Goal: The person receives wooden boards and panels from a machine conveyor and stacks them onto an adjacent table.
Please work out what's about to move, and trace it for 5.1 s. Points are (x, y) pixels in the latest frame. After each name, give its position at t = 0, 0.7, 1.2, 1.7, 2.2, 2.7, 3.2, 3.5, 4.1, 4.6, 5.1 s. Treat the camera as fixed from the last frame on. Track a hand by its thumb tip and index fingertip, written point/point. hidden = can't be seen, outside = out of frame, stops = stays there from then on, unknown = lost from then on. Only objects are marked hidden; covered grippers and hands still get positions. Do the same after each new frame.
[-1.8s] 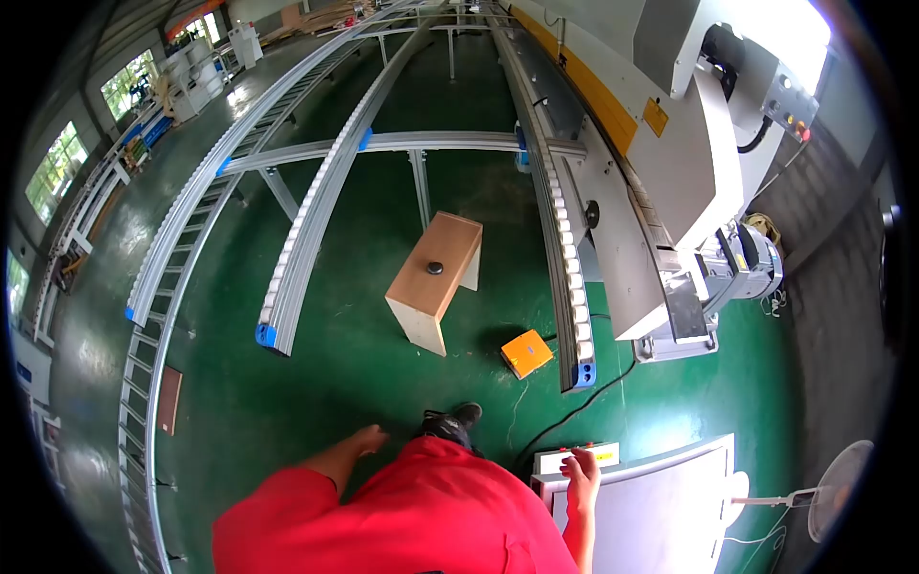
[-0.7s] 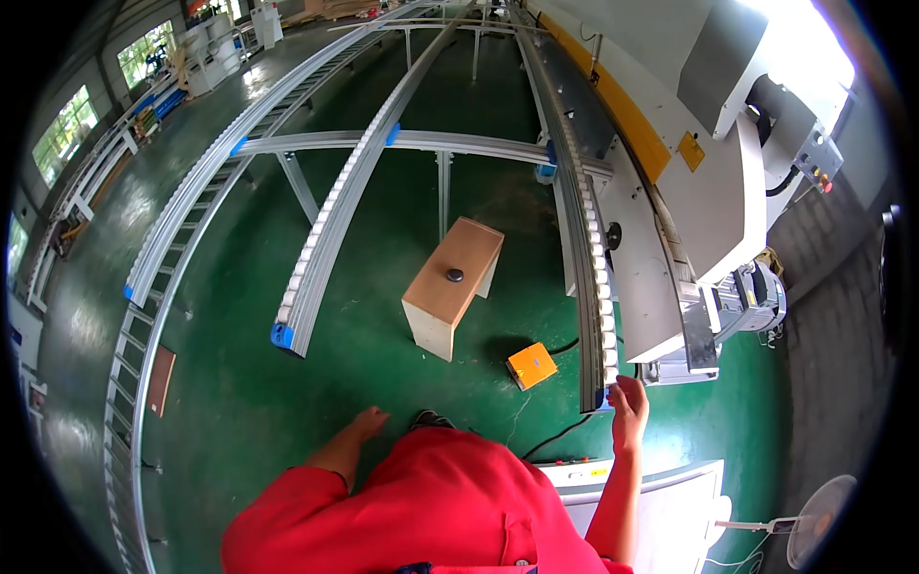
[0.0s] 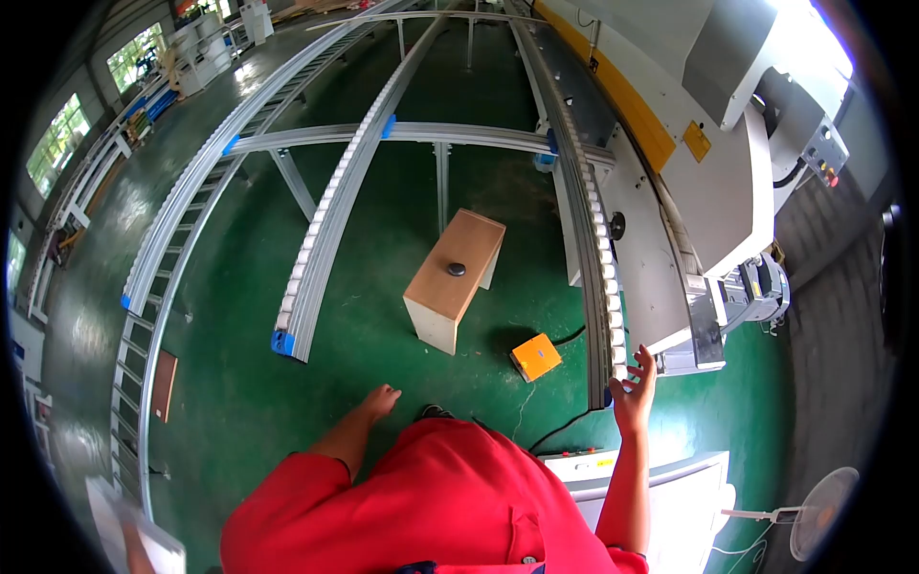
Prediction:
left hand: (399, 392)/(394, 396) (398, 397)/(393, 402) (396, 401)/(391, 405) (393, 401)/(387, 404) (389, 397)/(388, 402) (386, 402)/(381, 409) (393, 383)/(388, 388) (387, 381)/(383, 387) (373, 395)/(370, 407) (373, 404)/(376, 407) (384, 403)/(387, 404)
right hand: (618, 381)/(639, 351) (599, 387)/(606, 368) (605, 388)/(610, 374) (604, 380)/(612, 363) (604, 366)/(610, 349) (592, 363)/(602, 345) (591, 356)/(599, 341) (591, 351)/(600, 339) (545, 263)/(555, 243) (507, 146)/(514, 124) (517, 120)/(521, 99)

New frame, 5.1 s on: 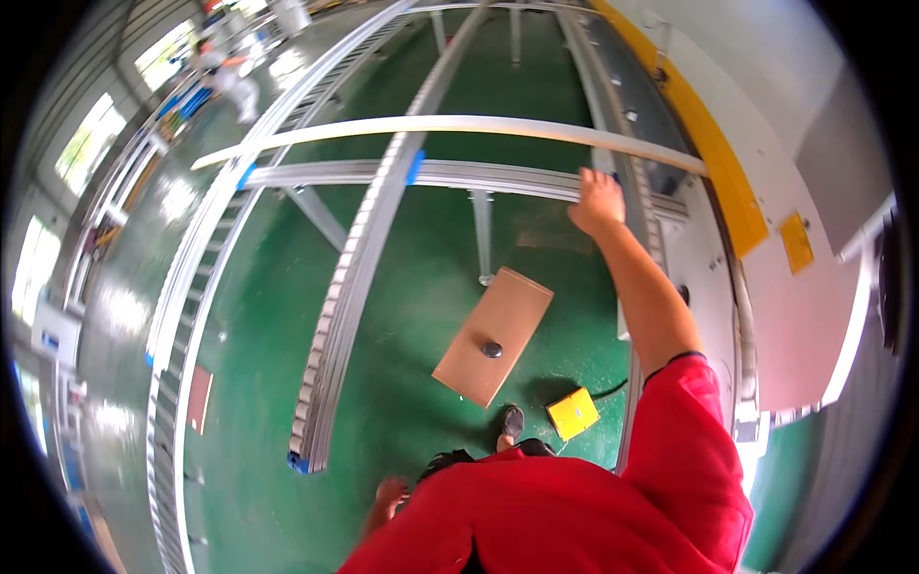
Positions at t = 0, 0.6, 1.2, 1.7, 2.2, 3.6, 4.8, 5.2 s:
long narrow white board: (448, 123) (420, 173) (443, 249) (409, 350) (463, 481) hidden hidden outside
left hand: (406, 489)/(409, 488) (402, 476)/(406, 478) (371, 358)/(382, 358) (349, 353)/(376, 343) (327, 451)/(353, 446) unknown
right hand: (579, 205)/(586, 171) (558, 214)/(555, 169) (561, 278)/(561, 253) (544, 398)/(546, 371) (532, 549)/(543, 533) unknown

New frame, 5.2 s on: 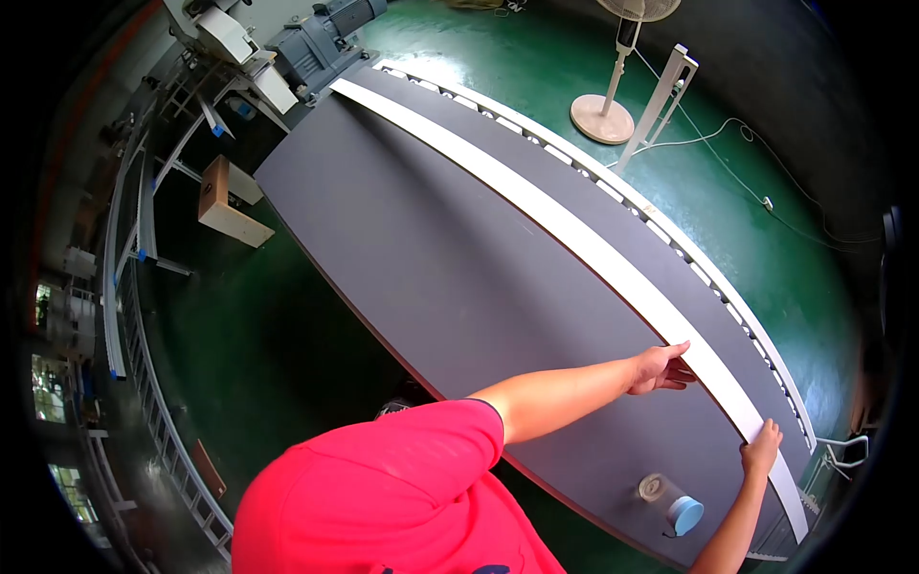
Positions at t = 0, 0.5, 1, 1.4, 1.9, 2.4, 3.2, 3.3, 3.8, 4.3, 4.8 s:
long narrow white board: (596, 254) (556, 231) (450, 149) stops
shorter narrow white board: (164, 88) (164, 88) (164, 88) (164, 88) (164, 88) (213, 97) (228, 101) (253, 103) (379, 149) (410, 157) (406, 142)
left hand: (689, 341)/(697, 363) (453, 336)/(464, 347) (296, 330)/(306, 338) (215, 316)/(223, 321) (208, 320)/(216, 325) (192, 269)/(197, 274) (185, 143)/(192, 143) (193, 146)/(198, 149) (232, 168)/(237, 175) stops
right hand: (752, 448)/(767, 427) (736, 427)/(751, 395) (515, 235)/(518, 216) (232, 162)/(238, 163) (205, 94)/(213, 97) (220, 83)/(224, 87) (238, 87)/(242, 87) (260, 96)/(266, 96) (398, 162)/(404, 168) (439, 170)/(441, 179) (415, 157)/(421, 165)

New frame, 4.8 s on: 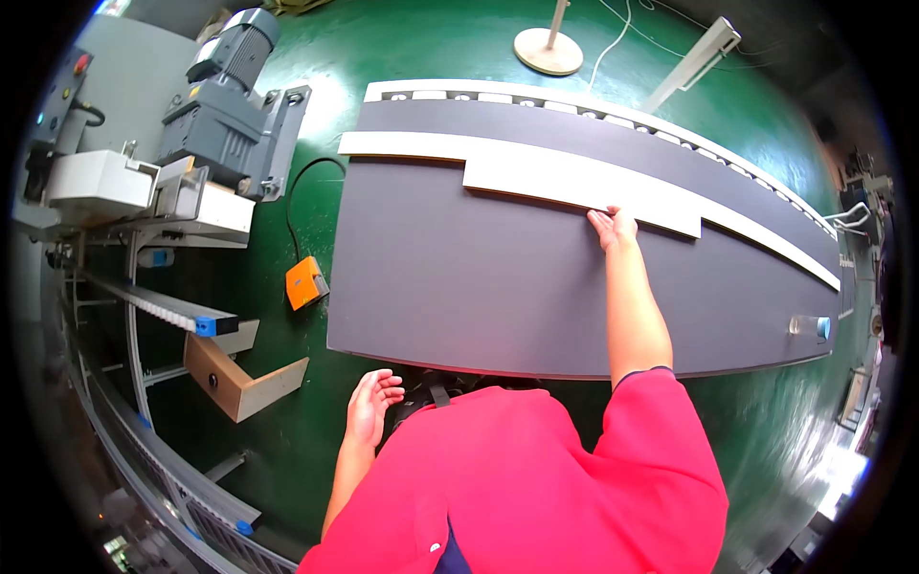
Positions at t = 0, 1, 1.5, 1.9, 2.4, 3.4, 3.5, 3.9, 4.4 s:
shorter narrow white board: (586, 191) (531, 197) stops
square white panel with orange lettering: hidden (72, 309) (72, 309) (72, 309) (72, 309) (103, 274) (104, 273) (107, 274) (121, 272)
left hand: (373, 376)/(389, 374) (285, 437)/(295, 435) (294, 454)/(302, 452) (311, 462)/(319, 463) (250, 440)/(258, 440) (242, 447)/(249, 449) (239, 441)/(245, 442) (195, 408)/(201, 407) (165, 374)/(171, 370)
right hand: (611, 206)/(606, 209) (295, 285)/(297, 282) (167, 261)/(169, 262) (134, 269)/(136, 271) (109, 274)/(116, 273) (120, 256)/(123, 252) (124, 255)/(128, 249) (133, 257)/(137, 252) (160, 260)/(167, 254)

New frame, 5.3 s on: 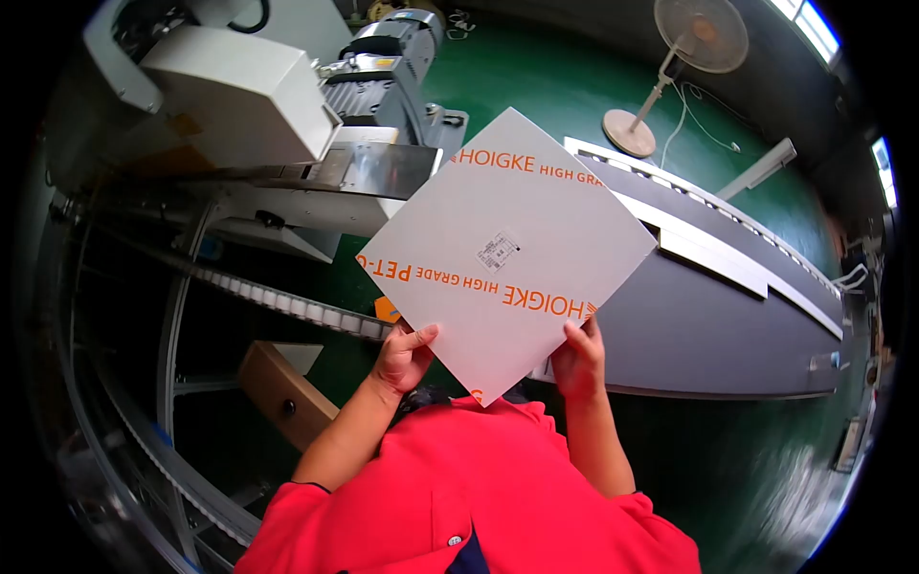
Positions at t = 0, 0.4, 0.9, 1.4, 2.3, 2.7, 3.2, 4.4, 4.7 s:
square white panel with orange lettering: (503, 251) (627, 306) (635, 324) (633, 314) (591, 314) stops
left hand: (435, 329)/(440, 299) (553, 323)/(550, 309) (589, 319)/(578, 307) (587, 315)/(571, 300) (354, 419)/(359, 421) (345, 435)/(349, 438) (352, 451)/(356, 455) (339, 451)/(347, 455) (358, 461)/(360, 463)
right hand: (572, 324)/(567, 295) (641, 367)/(648, 352) (636, 379)/(640, 371) (640, 376)/(631, 382) (557, 308)/(567, 290) (327, 230)/(332, 216) (268, 209)/(276, 209) (228, 218)/(235, 222) (224, 220)/(233, 225)

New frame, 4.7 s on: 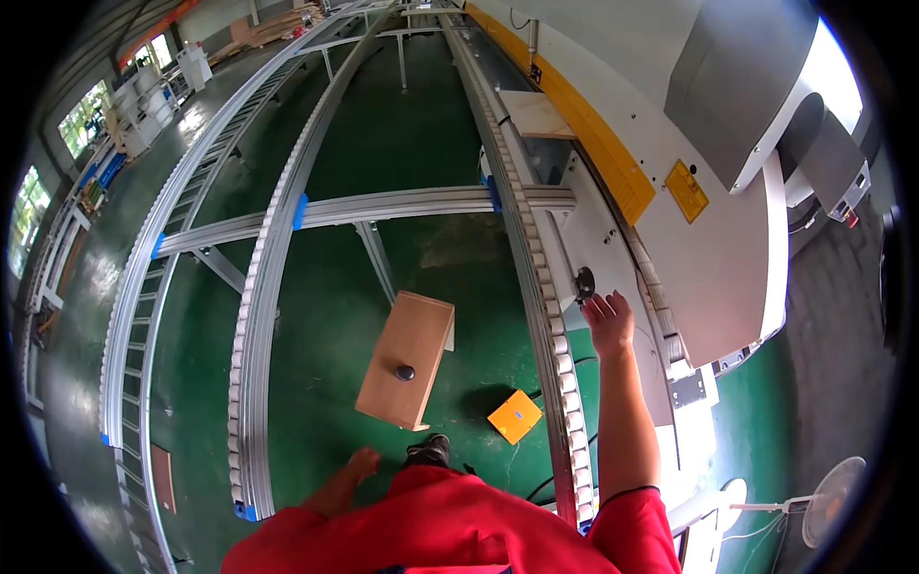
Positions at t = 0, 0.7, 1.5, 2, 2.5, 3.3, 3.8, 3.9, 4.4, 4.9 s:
square white panel with orange lettering: (537, 115) (537, 115) (557, 184) (649, 280) (734, 427) outside outside outside outside outside
left hand: (379, 463)/(377, 465) (347, 465)/(350, 472) (346, 462)/(347, 469) (362, 452)/(362, 452) (421, 421)/(424, 421) (658, 502)/(659, 486) (631, 573)/(633, 561) outside outside outside
right hand: (617, 294)/(606, 295) (589, 232)/(584, 244) (610, 253)/(606, 251) (638, 339)/(635, 335) (654, 435)/(649, 425) outside outside outside outside outside

